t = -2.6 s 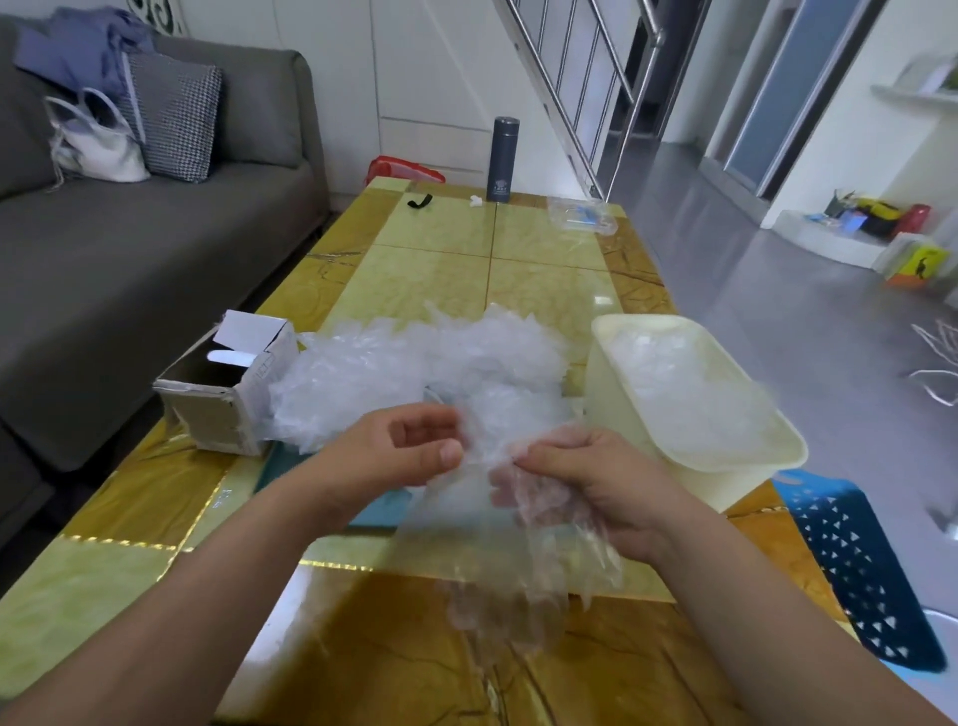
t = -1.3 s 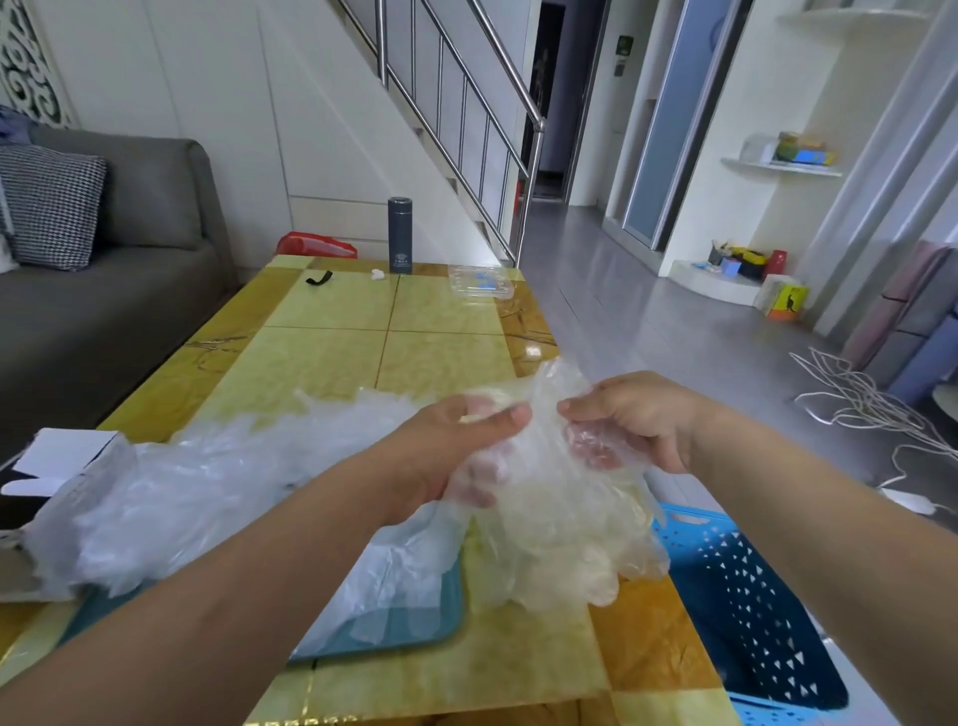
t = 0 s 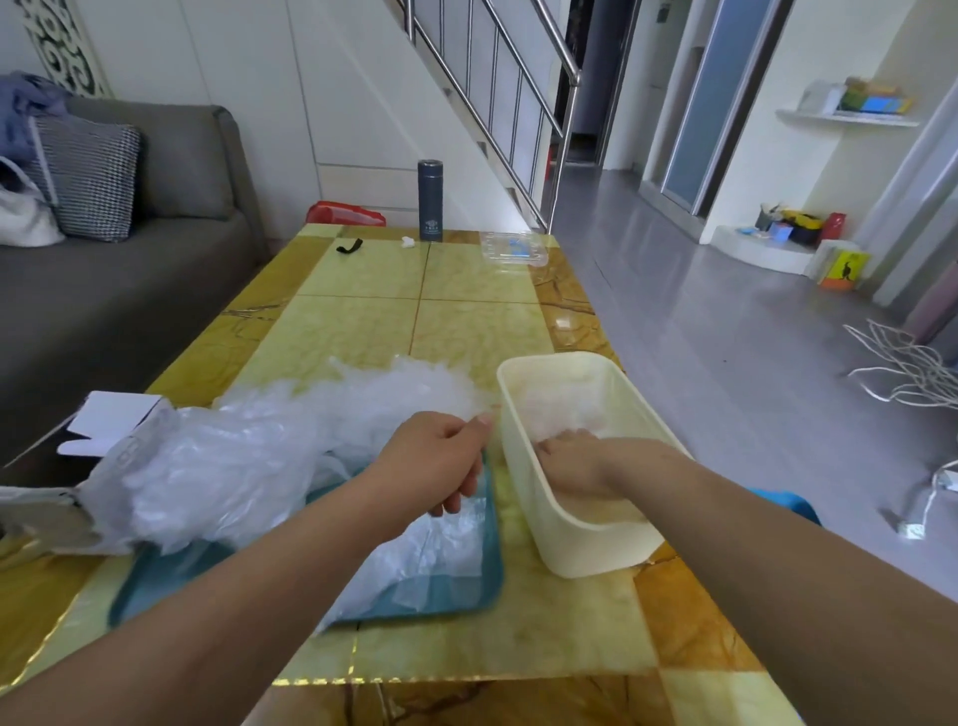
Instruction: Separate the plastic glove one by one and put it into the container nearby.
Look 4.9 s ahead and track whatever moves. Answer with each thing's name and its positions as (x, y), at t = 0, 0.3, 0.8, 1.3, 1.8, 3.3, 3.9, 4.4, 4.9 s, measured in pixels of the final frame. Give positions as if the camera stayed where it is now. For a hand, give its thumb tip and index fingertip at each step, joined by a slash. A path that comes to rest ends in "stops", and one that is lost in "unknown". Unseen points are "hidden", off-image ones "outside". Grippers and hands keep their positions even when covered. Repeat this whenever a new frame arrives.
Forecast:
clear plastic glove: (427, 551) (427, 551) (367, 549) (283, 526) (370, 581) (367, 618) (405, 671) (354, 609) (373, 609)
left hand: (484, 413)/(474, 471) (432, 508)/(428, 498) (354, 539)/(363, 536) (313, 476)/(321, 476) (369, 524)/(404, 523) (356, 507)/(370, 506) (332, 472)/(341, 487) (375, 550)/(410, 557) (376, 510)/(381, 516)
right hand: (528, 449)/(528, 444) (566, 447)/(560, 406) (422, 559)/(403, 524) (392, 514)/(451, 461) (442, 509)/(437, 514) (433, 565)/(426, 558) (436, 566)/(435, 599) (435, 494)/(398, 526) (426, 537)/(434, 549)

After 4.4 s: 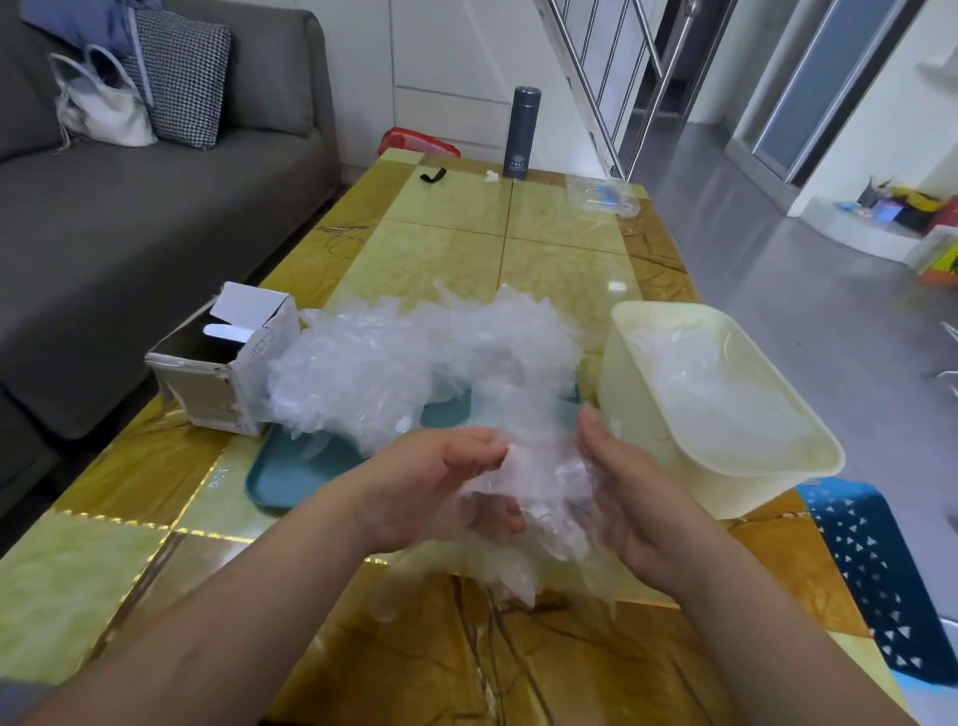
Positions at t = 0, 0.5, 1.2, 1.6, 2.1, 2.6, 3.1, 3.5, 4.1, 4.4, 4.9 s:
clear plastic glove: (524, 501) (533, 506) (520, 512) (508, 509) (514, 502) (553, 512) (709, 378) (713, 370) (686, 375) hidden hidden
clear plastic glove: hidden hidden hidden hidden hidden hidden (529, 474) (529, 474) (529, 474) (517, 458) (490, 452)
left hand: (513, 459)/(537, 472) (522, 421)/(510, 431) (506, 451)/(518, 469) (511, 442)/(523, 447) (441, 522)/(436, 517) (519, 486)/(529, 485) (688, 304)/(664, 356) (662, 354)/(637, 375) (572, 379)/(542, 416) (518, 476)/(495, 452) (474, 424)/(465, 440)
right hand: (572, 416)/(529, 441) (551, 456)/(553, 470) (574, 417)/(533, 447) (608, 391)/(517, 428) (562, 437)/(544, 446) (580, 404)/(552, 444) (742, 335)/(747, 341) (744, 316)/(744, 313) (644, 393)/(636, 375) (697, 334)/(672, 303) (541, 422)/(579, 377)

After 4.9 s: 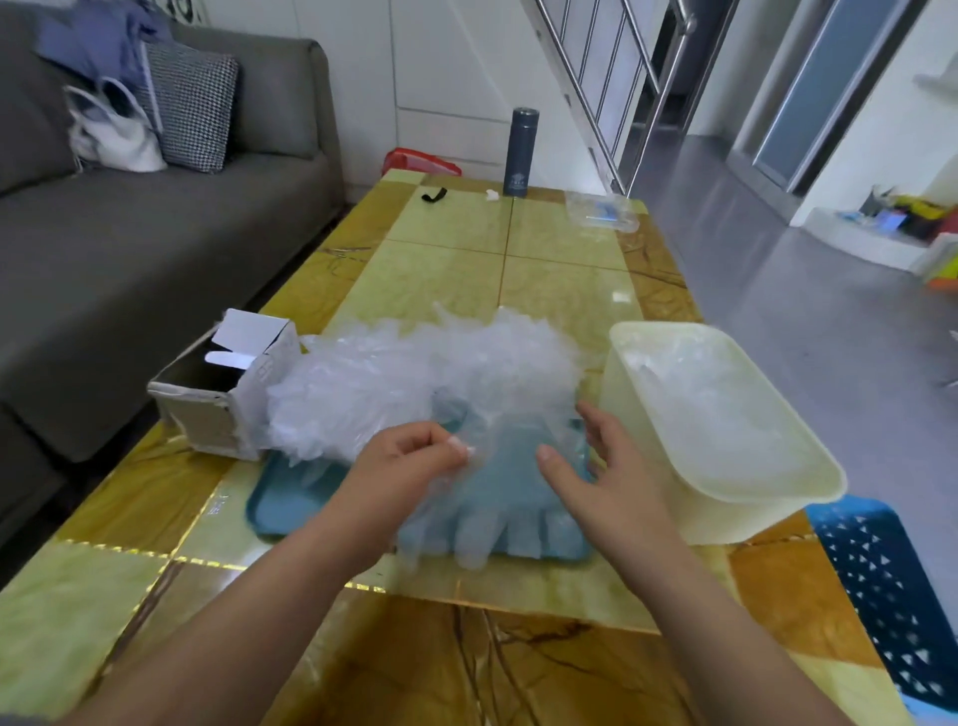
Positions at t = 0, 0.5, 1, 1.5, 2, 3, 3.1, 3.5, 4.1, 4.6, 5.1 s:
clear plastic glove: (486, 479) (515, 520) (509, 542) (493, 524) (497, 581) (637, 518) (688, 464) (727, 391) (708, 415) hidden hidden
pile of clear plastic gloves: (352, 389) (352, 389) (352, 389) (352, 389) (352, 389) (352, 389) (352, 389) (352, 389) (352, 389) (352, 389) (373, 386)
left hand: (470, 450)/(462, 466) (487, 431)/(493, 447) (485, 472)/(490, 476) (428, 415)/(407, 424) (485, 475)/(485, 473) (586, 449)/(576, 447) (629, 401)/(625, 404) (671, 341)/(650, 390) (637, 340)/(623, 428) (530, 416)/(514, 429) (406, 454)/(383, 389)
right hand: (538, 447)/(576, 400) (556, 454)/(551, 467) (541, 467)/(529, 483) (567, 468)/(560, 505) (511, 478)/(527, 507) (662, 385)/(635, 421) (712, 363)/(687, 394) (759, 373)/(763, 383) (659, 418)/(645, 377) (620, 376)/(588, 351) (460, 427)/(446, 412)

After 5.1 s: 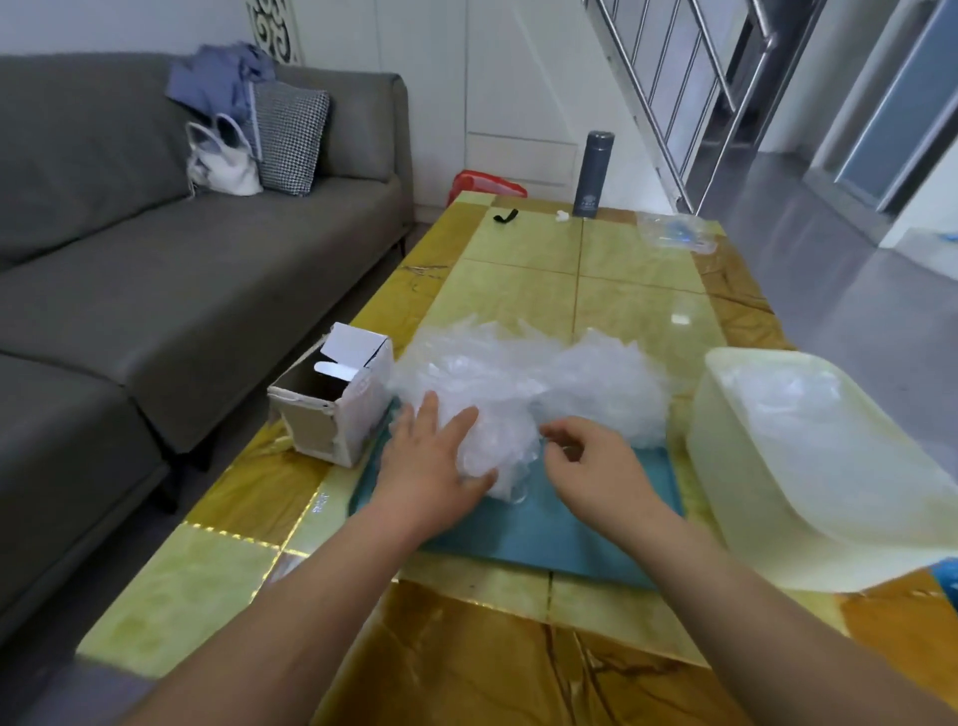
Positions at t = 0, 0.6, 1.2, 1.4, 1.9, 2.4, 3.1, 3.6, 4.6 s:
pile of clear plastic gloves: (467, 401) (533, 427) (515, 432) (544, 447) stops
clear plastic glove: hidden hidden hidden (482, 401) (526, 490) (511, 539) (497, 563) (625, 567) (870, 433)
left hand: (496, 469)/(473, 404) (529, 433)/(510, 428) (476, 415)/(480, 418) (475, 372)/(479, 381) (584, 437)/(574, 412) (532, 420)/(526, 451) (441, 534)/(437, 526) (600, 485)/(584, 413) (831, 376)/(824, 378)
right hand: (552, 446)/(537, 430) (566, 434)/(566, 394) (531, 478)/(560, 395) (520, 469)/(592, 356) (630, 413)/(640, 434) (607, 437)/(599, 446) (520, 526)/(523, 540) (653, 486)/(651, 493) (930, 335)/(953, 300)

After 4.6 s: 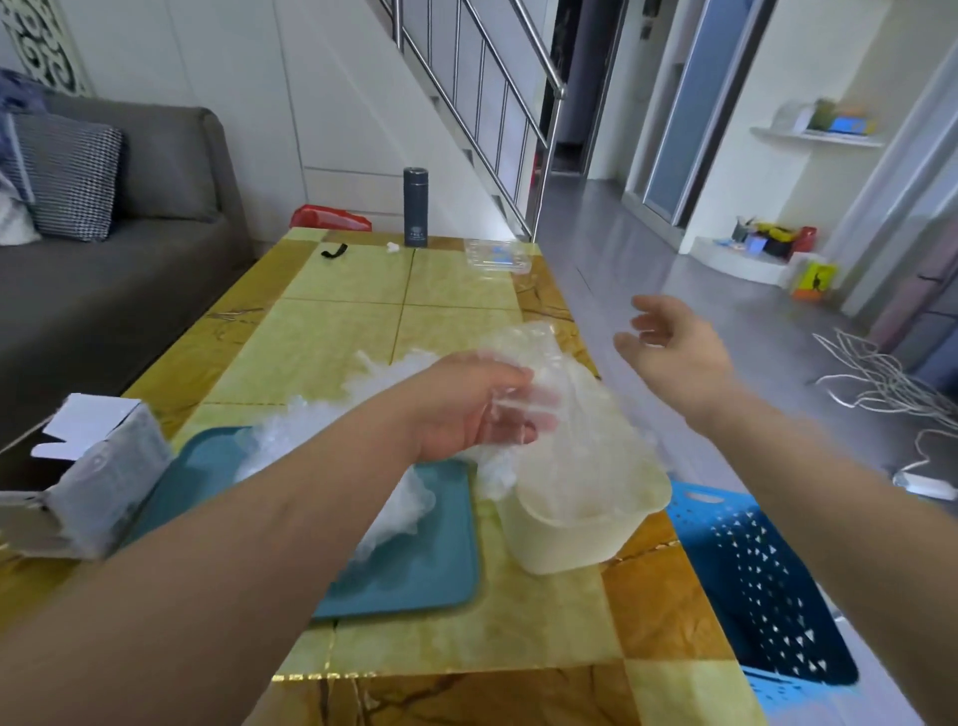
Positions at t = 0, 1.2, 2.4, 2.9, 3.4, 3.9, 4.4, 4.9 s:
pile of clear plastic gloves: (337, 472) (332, 490) (328, 502) (299, 500) stops
clear plastic glove: hidden hidden (360, 497) (340, 556) (328, 529) (343, 578) (395, 564) (514, 453)
clear plastic glove: hidden hidden hidden hidden hidden hidden (262, 555) (298, 595)
left hand: (534, 382)/(530, 384) (379, 473)/(367, 435) (299, 463)/(288, 456) (367, 487)/(377, 346) (300, 469)/(298, 472) (319, 474)/(339, 476) (243, 432)/(258, 434) (328, 380)/(351, 388)
right hand: (613, 336)/(629, 305) (519, 383)/(495, 362) (408, 424)/(421, 465) (320, 478)/(334, 476) (414, 378)/(426, 380) (356, 484)/(374, 496) (426, 477)/(441, 516) (478, 381)/(478, 386)

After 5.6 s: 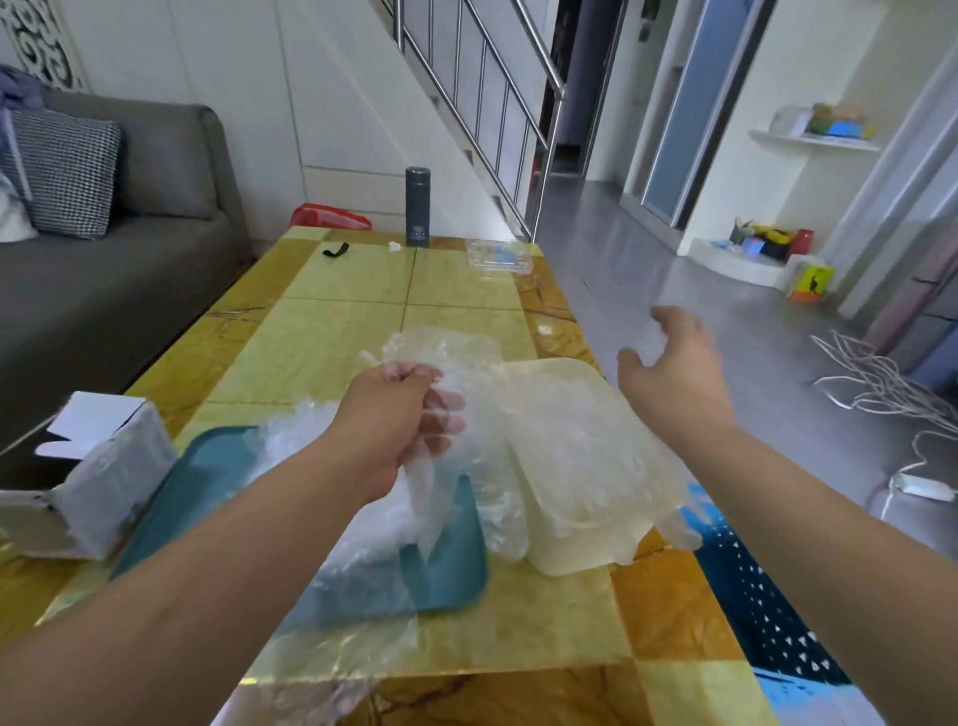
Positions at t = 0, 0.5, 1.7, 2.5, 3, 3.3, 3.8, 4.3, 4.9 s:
clear plastic glove: (576, 449) (536, 418) (565, 461) hidden hidden hidden hidden hidden hidden
clear plastic glove: (359, 584) (354, 584) (333, 633) (373, 554) (443, 589) (441, 612) (395, 549) (438, 587) (595, 500)
clear plastic glove: hidden hidden hidden hidden hidden (358, 506) (296, 461) (339, 523) (485, 416)
left hand: (425, 373)/(438, 377) (453, 350)/(465, 353) (414, 541)/(443, 524) (358, 467)/(355, 493) (368, 527)/(366, 511) (339, 487)/(344, 499) (285, 400)/(284, 414) (352, 501)/(358, 485) (462, 340)/(466, 351)
right hand: (628, 353)/(647, 317) (529, 455)/(534, 420) (531, 428)/(528, 406) (391, 500)/(400, 467) (445, 511)/(429, 510) (427, 522)/(409, 534) (406, 513)/(400, 517) (408, 502)/(406, 509) (591, 397)/(579, 411)

